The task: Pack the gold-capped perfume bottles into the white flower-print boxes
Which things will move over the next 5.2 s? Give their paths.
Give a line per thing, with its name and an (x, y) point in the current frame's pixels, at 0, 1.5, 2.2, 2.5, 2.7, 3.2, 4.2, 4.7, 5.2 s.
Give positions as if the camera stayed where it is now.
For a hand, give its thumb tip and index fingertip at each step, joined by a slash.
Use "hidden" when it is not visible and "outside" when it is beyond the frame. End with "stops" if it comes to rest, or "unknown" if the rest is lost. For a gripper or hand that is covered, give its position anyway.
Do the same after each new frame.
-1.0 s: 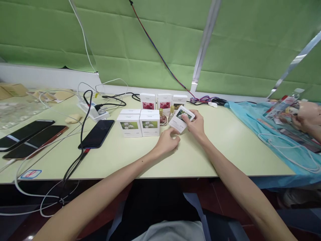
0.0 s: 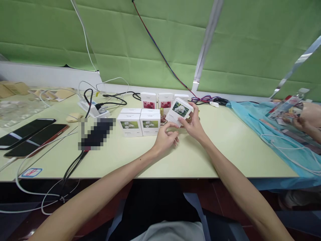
white box with dark green flower print: (179, 112) (167, 91) (151, 102) (150, 105) (150, 105) (149, 106) hidden (147, 107) (146, 107)
left hand: (180, 133)/(179, 128) (181, 144)/(185, 145) (180, 146)/(185, 148) stops
right hand: (179, 118)/(187, 103) (165, 94)/(173, 77) (154, 102)/(155, 93) (153, 105)/(153, 98) (153, 105)/(151, 100) (151, 105)/(149, 103) unknown

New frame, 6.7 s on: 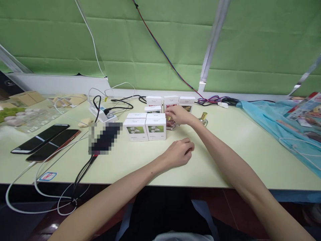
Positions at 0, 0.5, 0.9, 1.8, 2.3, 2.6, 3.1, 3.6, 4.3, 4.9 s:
white box with light green flower print: (136, 131) (136, 131) (136, 131) (135, 127) (135, 126) (136, 125) (136, 124) (137, 122) stops
left hand: (188, 151)/(192, 153) (185, 148)/(188, 152) (170, 143)/(165, 150) (156, 135)/(147, 141) (155, 136)/(146, 140) (155, 135)/(147, 139) (155, 135)/(147, 139) (148, 126)/(144, 133) (129, 112)/(131, 113) (131, 113)/(132, 114)
right hand: (167, 113)/(168, 119) (173, 114)/(173, 118) (173, 119)/(172, 117) (172, 122)/(170, 116) (172, 123)/(170, 116) (169, 124)/(170, 116) (165, 128)/(168, 114) (162, 131)/(165, 119) (160, 132)/(164, 123) (159, 131)/(165, 125)

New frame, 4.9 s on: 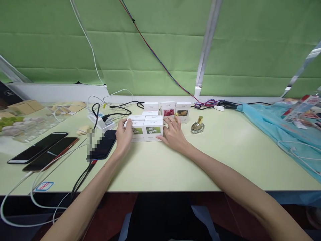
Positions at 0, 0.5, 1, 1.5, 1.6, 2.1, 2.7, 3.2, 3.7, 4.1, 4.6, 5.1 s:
white box with dark green flower print: (150, 114) (150, 114) (150, 114) (153, 113) (154, 113) hidden hidden hidden (157, 113) stops
left hand: (129, 120)/(131, 120) (133, 120)/(134, 121) (136, 120)/(133, 117) (151, 112)/(144, 114) (156, 112)/(145, 109) (166, 114)/(151, 109) (170, 114)/(155, 110) (168, 105)/(164, 109) (184, 138)/(177, 146) (185, 147)/(178, 153) (184, 144)/(185, 146) (184, 143)/(185, 144)
right hand: (157, 136)/(163, 130) (158, 134)/(165, 128) (158, 134)/(164, 128) (158, 135)/(164, 127) (158, 135)/(164, 127) (157, 135)/(164, 128) (158, 134)/(164, 128) (160, 131)/(163, 128) (177, 120)/(173, 115) (189, 114)/(187, 109) (188, 113)/(182, 103) (188, 109)/(184, 104)

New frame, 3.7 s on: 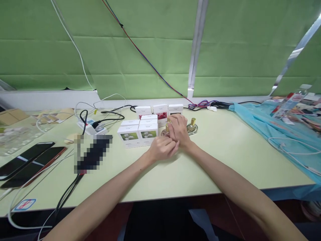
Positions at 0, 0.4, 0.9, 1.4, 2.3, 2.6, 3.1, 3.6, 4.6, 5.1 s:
white box with yellow flower print: (176, 111) (176, 111) (176, 111) (175, 116) (179, 117) (178, 111) (176, 114) (178, 122) (175, 140) (171, 142)
left hand: (177, 142)/(171, 151) (180, 150)/(173, 157) (178, 148)/(180, 149) (179, 147)/(180, 147) (178, 147)/(180, 147) (178, 147)/(180, 149) (174, 140)/(175, 143) (173, 142)/(175, 143) (178, 138)/(171, 125) (180, 143)/(169, 122)
right hand: (170, 123)/(166, 119) (181, 116)/(179, 112) (181, 116)/(175, 106) (181, 112)/(177, 107) (182, 110)/(179, 107) (184, 103)/(181, 101) (183, 95)/(180, 94) (183, 104)/(182, 104) (185, 119)/(183, 120) (180, 123)/(180, 123)

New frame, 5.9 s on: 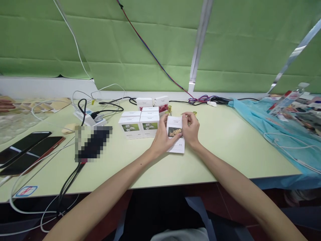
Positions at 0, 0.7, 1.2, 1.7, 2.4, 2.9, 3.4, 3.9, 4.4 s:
white box with yellow flower print: (176, 134) (177, 134) (177, 135) (178, 137) (177, 138) (176, 140) (175, 141) (177, 140) (177, 139)
left hand: (181, 134)/(169, 114) (179, 131)/(173, 118) (180, 132)/(174, 121) (180, 132)/(175, 123) (184, 139)/(174, 126) (186, 142)/(174, 124) (183, 140)/(176, 124) (183, 142)/(180, 126) (184, 142)/(180, 127)
right hand: (184, 115)/(183, 116) (187, 114)/(185, 117) (190, 113)/(184, 116) (188, 107)/(184, 118) (181, 115)/(181, 123) (179, 118)/(180, 126) (179, 117)/(180, 126) (203, 102)/(199, 107) (189, 122)/(190, 108)

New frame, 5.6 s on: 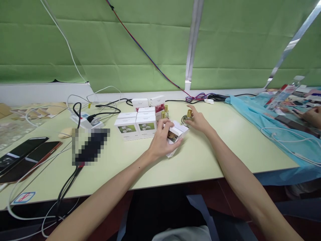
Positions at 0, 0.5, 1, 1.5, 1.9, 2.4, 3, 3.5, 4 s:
gold-capped perfume bottle with yellow petals: (187, 119) (185, 118) (185, 119) (185, 119) (185, 118) (186, 118) (180, 120) stops
right hand: (186, 121)/(186, 106) (184, 120)/(184, 107) (185, 120)/(184, 109) (185, 119)/(184, 108) (185, 118)/(186, 107) (186, 115)/(190, 107) (179, 117)/(183, 111) (177, 118)/(180, 112) (177, 119)/(180, 112)

